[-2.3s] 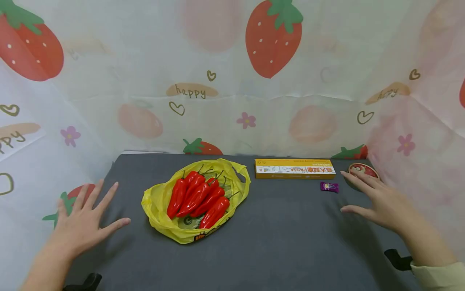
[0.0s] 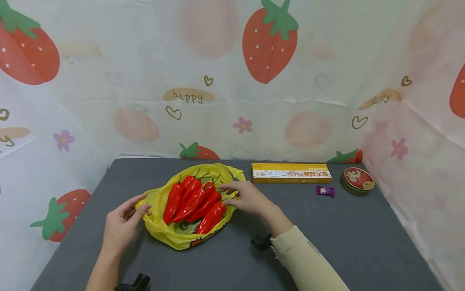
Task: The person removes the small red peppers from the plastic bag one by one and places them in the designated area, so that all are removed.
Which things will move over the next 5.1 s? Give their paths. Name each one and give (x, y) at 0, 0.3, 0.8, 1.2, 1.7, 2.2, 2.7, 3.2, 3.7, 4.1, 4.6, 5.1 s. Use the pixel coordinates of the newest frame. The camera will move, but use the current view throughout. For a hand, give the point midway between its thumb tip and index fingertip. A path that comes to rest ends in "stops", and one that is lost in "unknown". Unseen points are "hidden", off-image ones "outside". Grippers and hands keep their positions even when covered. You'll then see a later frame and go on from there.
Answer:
small red pepper: (211, 218) (210, 219) (211, 219) (210, 215) (232, 202) (269, 203) (300, 206) (319, 210) (345, 217) (360, 223) (357, 233) (348, 234)
right hand: (218, 193) (214, 200) (218, 206) (214, 199) (233, 182) (260, 175) (287, 178) (308, 186) (331, 193) (340, 199) (340, 207) (341, 209)

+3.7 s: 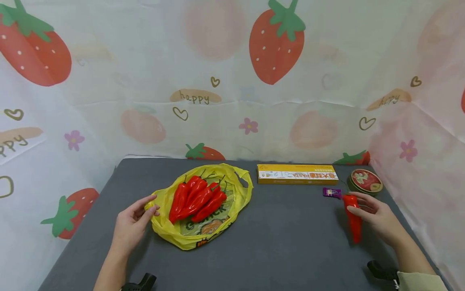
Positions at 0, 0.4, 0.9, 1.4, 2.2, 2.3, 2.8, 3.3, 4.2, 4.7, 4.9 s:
small red pepper: (353, 218) (368, 225) (365, 235) (356, 236) stops
right hand: (338, 195) (347, 201) (346, 209) (348, 211) (331, 194) (327, 192) (305, 183) (278, 180) (239, 180) (220, 184) (214, 185)

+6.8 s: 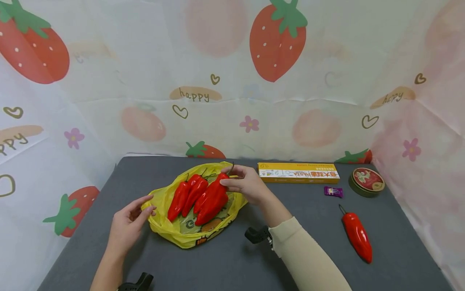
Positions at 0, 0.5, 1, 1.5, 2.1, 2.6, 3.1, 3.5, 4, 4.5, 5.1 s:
small red pepper: (214, 193) (246, 194) (270, 203) (286, 209) (312, 214) (332, 224) (338, 232) (344, 235) stops
right hand: (220, 175) (242, 170) (264, 177) (279, 186) (301, 190) (317, 200) (323, 208) (327, 209) (328, 209) (325, 198) (292, 185)

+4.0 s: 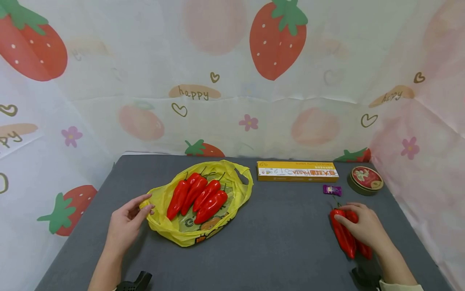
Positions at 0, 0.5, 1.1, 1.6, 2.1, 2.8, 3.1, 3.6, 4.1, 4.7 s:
small red pepper: (211, 207) (211, 207) (211, 207) (211, 207) (211, 207) (211, 207) (210, 208) (211, 209) (211, 210) (236, 201)
right hand: (327, 208) (324, 197) (291, 184) (265, 174) (245, 173) (221, 182) (217, 190) (214, 195) (217, 192) (231, 180)

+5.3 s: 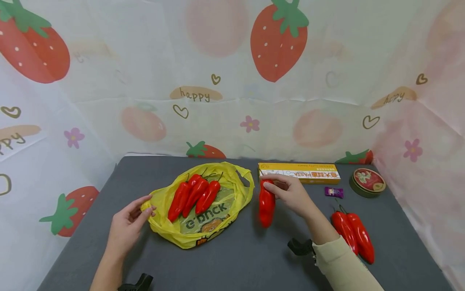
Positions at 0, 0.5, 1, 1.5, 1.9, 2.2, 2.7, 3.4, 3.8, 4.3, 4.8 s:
small red pepper: (267, 203) (292, 207) (317, 214) (328, 225) (333, 229) stops
right hand: (258, 180) (282, 183) (303, 189) (312, 198) (312, 203) (311, 207) (314, 200) (296, 192) (281, 192) (260, 189) (243, 183)

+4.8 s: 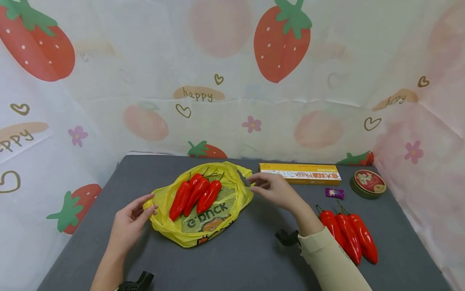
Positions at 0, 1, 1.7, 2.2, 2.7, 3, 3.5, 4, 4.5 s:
small red pepper: (209, 196) (209, 196) (209, 199) (210, 200) (211, 194) (219, 192) (243, 198) (268, 200) (283, 207)
right hand: (244, 183) (212, 177) (210, 186) (213, 187) (217, 184) (222, 175) (236, 175) (261, 177) (275, 184)

